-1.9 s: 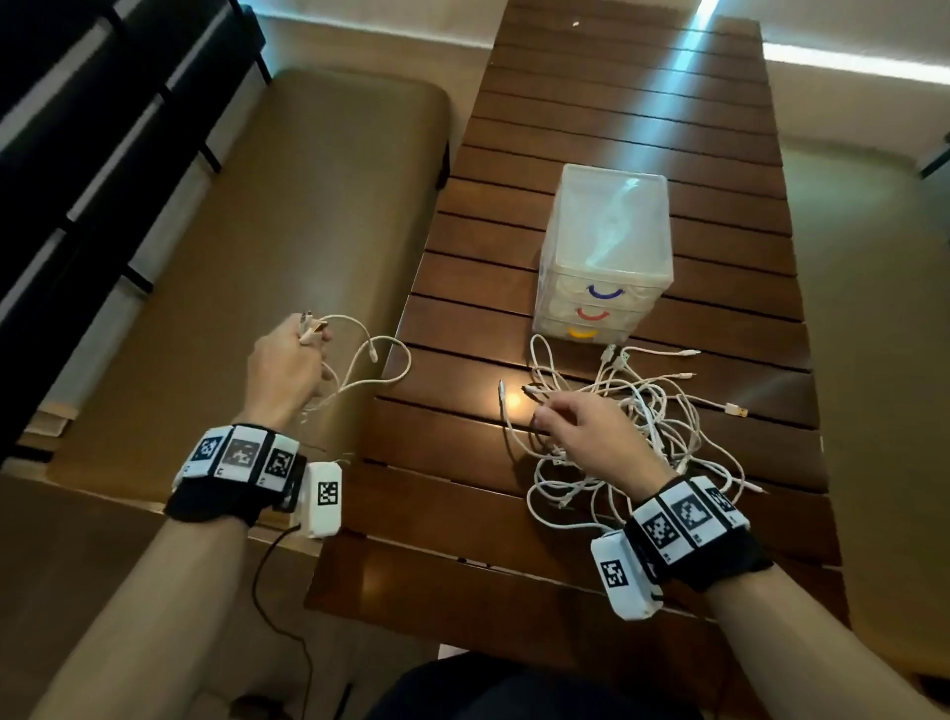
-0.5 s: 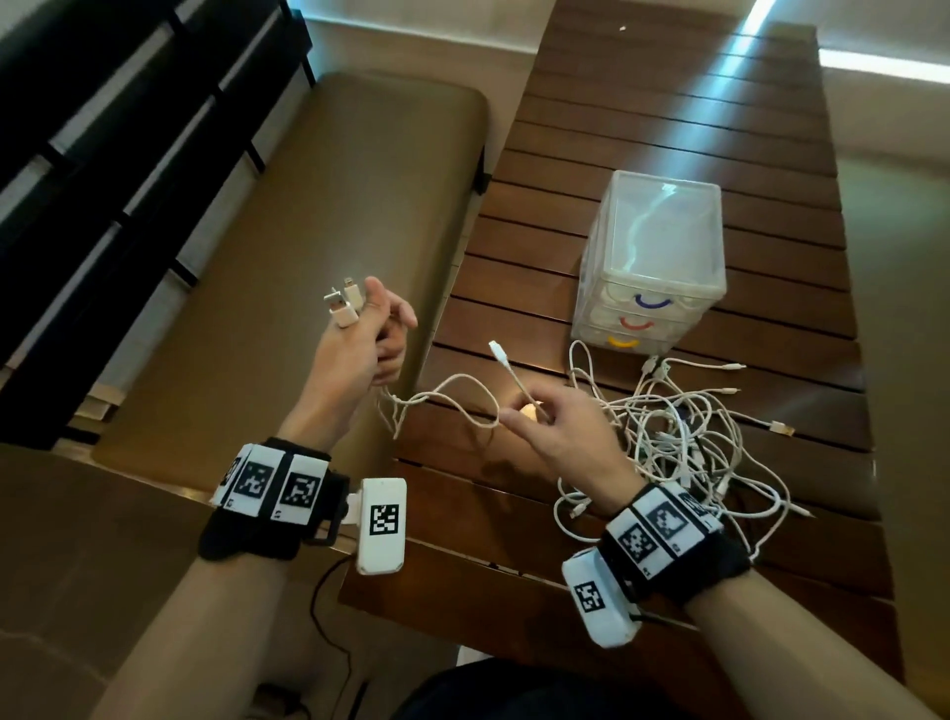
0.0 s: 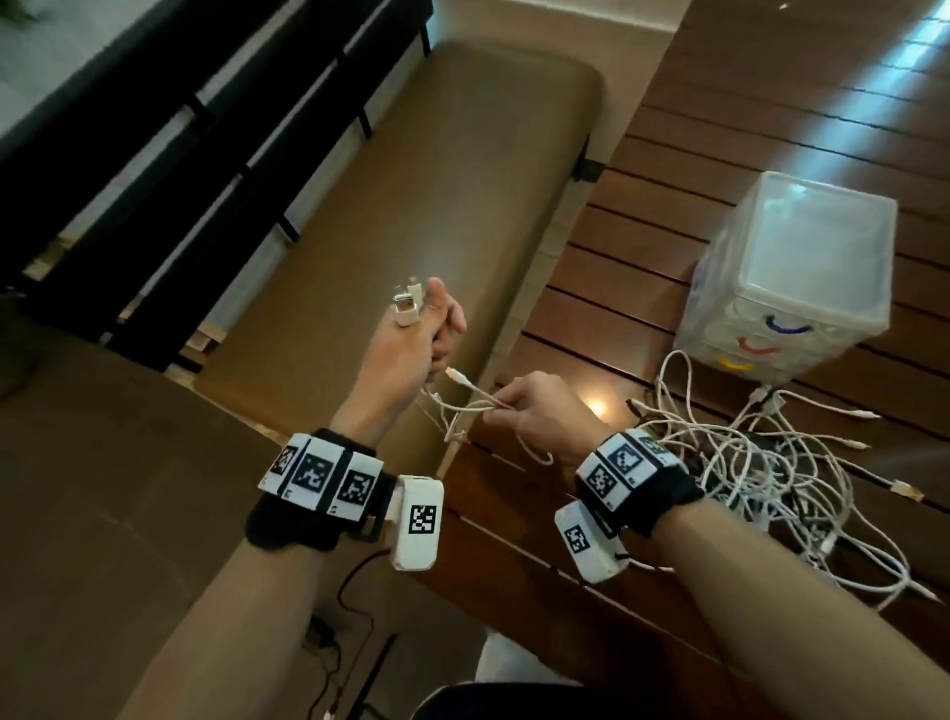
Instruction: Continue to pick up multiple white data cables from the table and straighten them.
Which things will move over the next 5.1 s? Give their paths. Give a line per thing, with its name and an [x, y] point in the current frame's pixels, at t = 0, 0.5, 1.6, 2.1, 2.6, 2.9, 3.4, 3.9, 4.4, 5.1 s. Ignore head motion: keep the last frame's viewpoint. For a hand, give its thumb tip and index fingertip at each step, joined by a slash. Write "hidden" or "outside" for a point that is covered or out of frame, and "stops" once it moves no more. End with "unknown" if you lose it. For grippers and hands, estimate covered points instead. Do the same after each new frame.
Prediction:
bunch of white data cables: [407, 307] [332, 345] [611, 352] [578, 319] [570, 280] [634, 411] [470, 306] [651, 427] [642, 407] [566, 341]
white data cable: [487, 398] [512, 353] [651, 404] [633, 378] [625, 391] [651, 423] [601, 351] [641, 308] [564, 306] [520, 243]
left hand: [436, 277]/[460, 330] [350, 321]/[363, 370] [661, 335]/[681, 378] [617, 297]/[670, 330] [621, 261]/[643, 331] [671, 405]/[659, 444] [522, 266]/[538, 330] [662, 416]/[718, 353] [674, 395]/[655, 430] [596, 307]/[615, 298]
right hand: [485, 411]/[480, 415] [512, 317]/[507, 327] [639, 403]/[620, 380] [640, 396]/[635, 359] [658, 414]/[666, 453] [651, 406]/[637, 439] [668, 428]/[670, 484] [654, 434]/[666, 482] [676, 441]/[679, 496] [669, 428]/[666, 472]

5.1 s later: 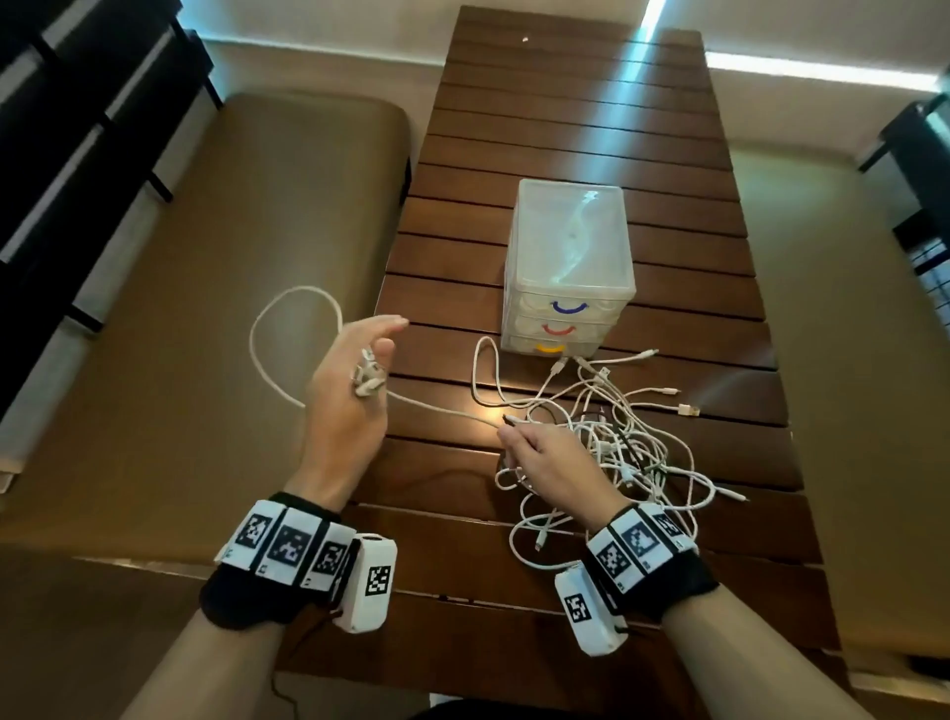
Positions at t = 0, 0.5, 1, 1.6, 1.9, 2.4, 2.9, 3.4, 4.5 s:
bunch of white data cables: [368, 376] [471, 410] [418, 398] [371, 406] [305, 396] [234, 404] [329, 396] [392, 403] [446, 399]
white data cable: [297, 291] [344, 355] [380, 319] [434, 407] [403, 379] [99, 487] [211, 465] hidden hidden
white data cable: hidden hidden hidden hidden hidden hidden hidden [494, 449] [492, 421]
left hand: [385, 336]/[405, 323] [490, 392]/[492, 425] [420, 387]/[454, 339] [389, 384]/[405, 416] [322, 374]/[346, 402] [227, 415]/[248, 402] [341, 370]/[374, 418] [417, 376]/[443, 426] [492, 381]/[511, 415]
right hand: [500, 424]/[511, 466] [516, 425]/[521, 465] [501, 428]/[516, 468] [473, 427]/[485, 463] [465, 431]/[483, 463] [454, 461]/[455, 469] [485, 411]/[483, 418] [508, 436]/[517, 442] [474, 425]/[457, 404]

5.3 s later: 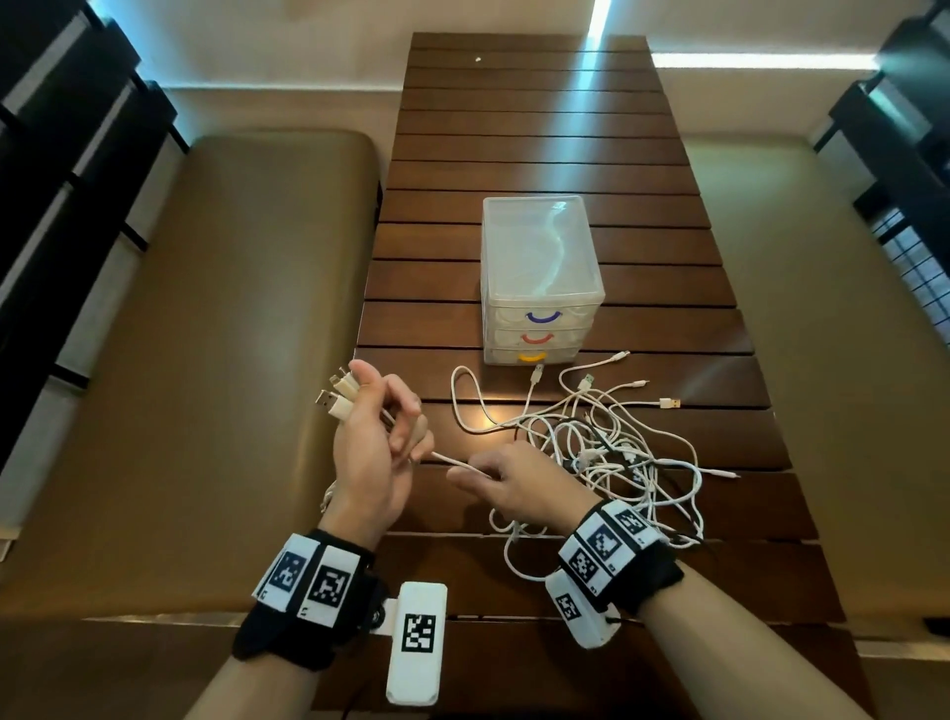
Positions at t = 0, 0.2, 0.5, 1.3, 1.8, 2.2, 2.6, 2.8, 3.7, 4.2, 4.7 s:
bunch of white data cables: [341, 395] [348, 389] [461, 428] [319, 348] [425, 420] [429, 424] [251, 371] [366, 391] [382, 400] [443, 442] [376, 432]
white data cable: [448, 460] [449, 471] [482, 429] [436, 390] [468, 424] [464, 434] [411, 396] [424, 443] [438, 371] [425, 385] [443, 440]
left hand: [360, 359]/[413, 410] [384, 360]/[424, 416] [482, 426]/[491, 430] [348, 318]/[390, 354] [432, 411]/[444, 368] [437, 417]/[458, 428] [287, 336]/[311, 356] [369, 372]/[382, 341] [376, 391]/[406, 362] [454, 441]/[461, 455] [395, 411]/[413, 442]
right hand: [446, 471]/[481, 497] [460, 477]/[490, 500] [473, 428]/[484, 466] [497, 424]/[514, 464] [486, 435]/[499, 472] [478, 447]/[495, 478] [498, 439]/[507, 466] [493, 441]/[505, 471] [483, 442]/[501, 480] [483, 435]/[491, 471] [477, 448]/[481, 455]

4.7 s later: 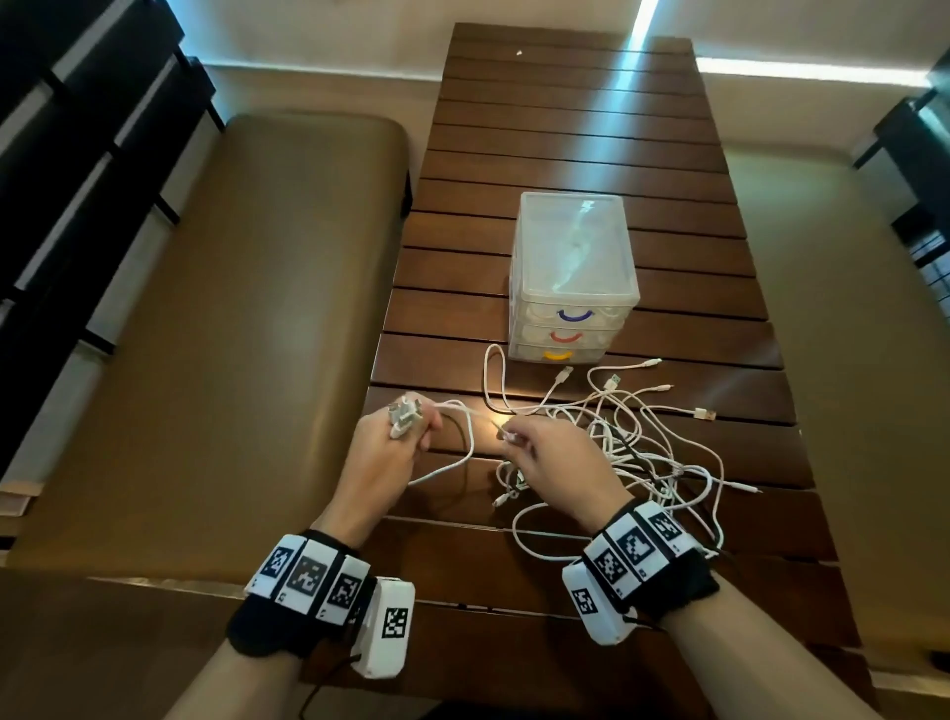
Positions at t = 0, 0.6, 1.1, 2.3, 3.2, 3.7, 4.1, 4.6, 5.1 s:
bunch of white data cables: [404, 417] [244, 378] [314, 396] [453, 427] [394, 384] [418, 399] [405, 405] [402, 397] [332, 359]
white data cable: [469, 430] [280, 350] hidden hidden hidden hidden hidden hidden hidden
white data cable: hidden [504, 498] [510, 497] [496, 445] [461, 447] [466, 469] [442, 438] [443, 437] [457, 435]
left hand: [424, 398]/[439, 429] [259, 361]/[285, 374] [328, 378]/[351, 384] [498, 412]/[500, 438] [440, 375]/[451, 366] [441, 379]/[491, 381] [433, 378]/[492, 390] [436, 378]/[490, 416] [366, 327]/[396, 401]
right hand: [499, 441]/[502, 448] [500, 464]/[500, 462] [507, 493]/[490, 488] [507, 411]/[479, 427] [496, 448]/[501, 471] [460, 489]/[440, 447] [434, 443]/[426, 446] [438, 444]/[427, 447] [488, 451]/[510, 470]

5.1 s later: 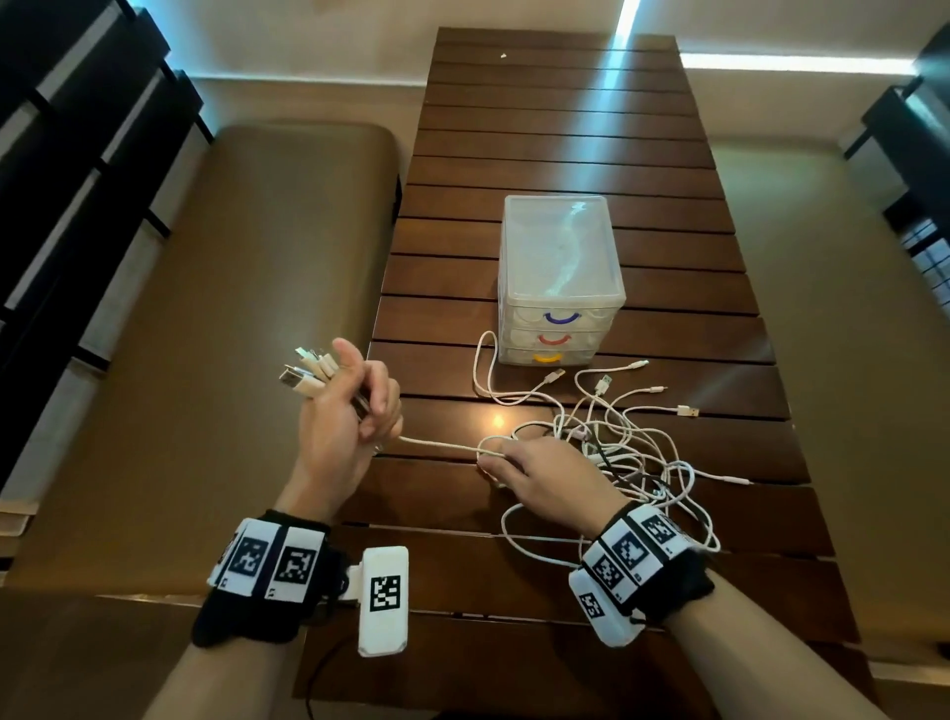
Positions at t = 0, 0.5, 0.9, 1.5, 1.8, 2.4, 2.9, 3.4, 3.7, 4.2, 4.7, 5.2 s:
bunch of white data cables: [312, 373] [486, 420] [395, 364] [473, 409] [481, 395] [416, 395] [498, 425] [413, 386] [484, 429] [296, 362] [454, 418] [224, 389]
tangled pile of white cables: [620, 460] [613, 453] [593, 444] [580, 442] [563, 447] [576, 467] [576, 462] [573, 460] [572, 464] [560, 466] stops
white data cable: [442, 444] [504, 422] [483, 386] [425, 373] [415, 355] [471, 383] [514, 422] [478, 374] [506, 436] [435, 375] [408, 353] [301, 355]
left hand: [345, 339]/[378, 412] [497, 417]/[500, 445] [438, 339]/[439, 386] [489, 399]/[514, 352] [479, 388]/[501, 388] [407, 396]/[431, 353] [511, 416]/[505, 433] [412, 378]/[443, 351] [483, 435]/[505, 408] [323, 346]/[351, 352] [441, 431]/[464, 427] [232, 387]/[263, 400]
right hand: [477, 457]/[501, 475] [500, 417]/[516, 449] [517, 410]/[535, 440] [504, 410]/[511, 435] [512, 375]/[509, 386] [535, 425]/[549, 449] [514, 427]/[530, 453] [529, 429]/[540, 448] [520, 436]/[529, 450] [544, 425]/[554, 445] [511, 442]/[535, 460] [530, 444]/[544, 458]

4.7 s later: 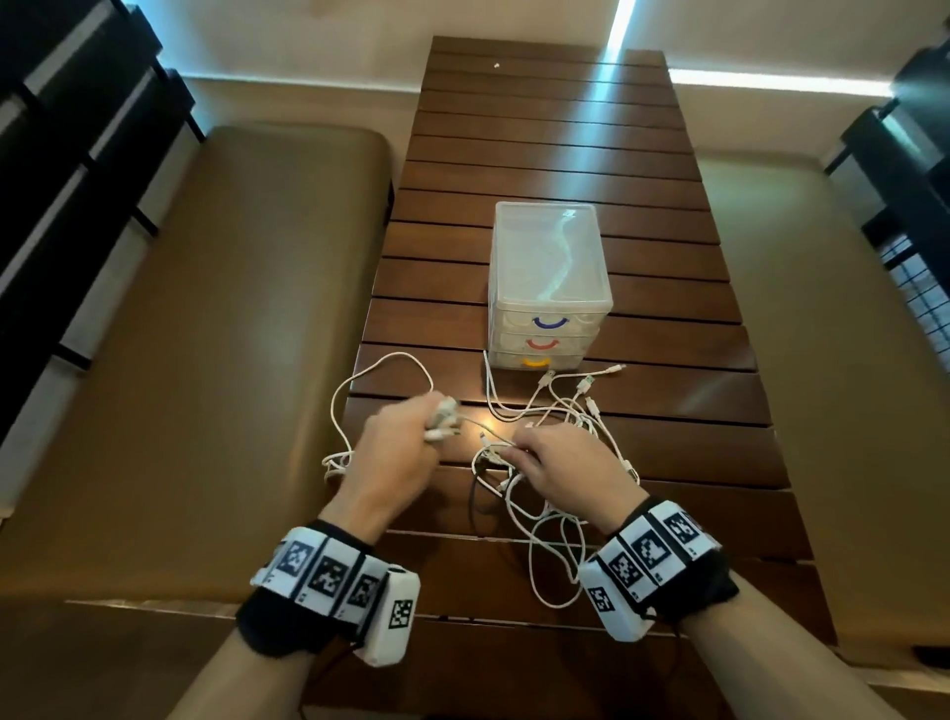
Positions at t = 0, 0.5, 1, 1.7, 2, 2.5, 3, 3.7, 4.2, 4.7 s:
bunch of white data cables: [442, 420] [210, 388] [249, 420] [410, 413] [420, 404] [436, 412] [264, 361] [503, 441] [296, 344] [405, 385]
tangled pile of white cables: [552, 472] [549, 468] [565, 455] [565, 455] [565, 455] [565, 455] [565, 455] [576, 450] stops
white data cable: [398, 355] [290, 355] [306, 423] hidden hidden hidden hidden hidden hidden hidden
white data cable: hidden hidden hidden [493, 433] [473, 395] [473, 431] [436, 433] [510, 497] [439, 371] [467, 443]
left hand: [430, 432]/[453, 428] [219, 386]/[251, 400] [259, 406]/[279, 402] [432, 394]/[464, 424] [473, 401]/[482, 400] [478, 398]/[485, 429] [288, 326]/[367, 355] [524, 434]/[495, 478] [351, 333]/[353, 350] [434, 372]/[460, 363]
right hand: [499, 444]/[523, 462] [517, 447]/[531, 461] [500, 461]/[509, 459] [497, 443]/[502, 449] [478, 419]/[470, 419] [463, 444]/[465, 454] [492, 449]/[514, 467] [518, 436]/[524, 424] [533, 443]/[535, 451] [504, 435]/[527, 456]

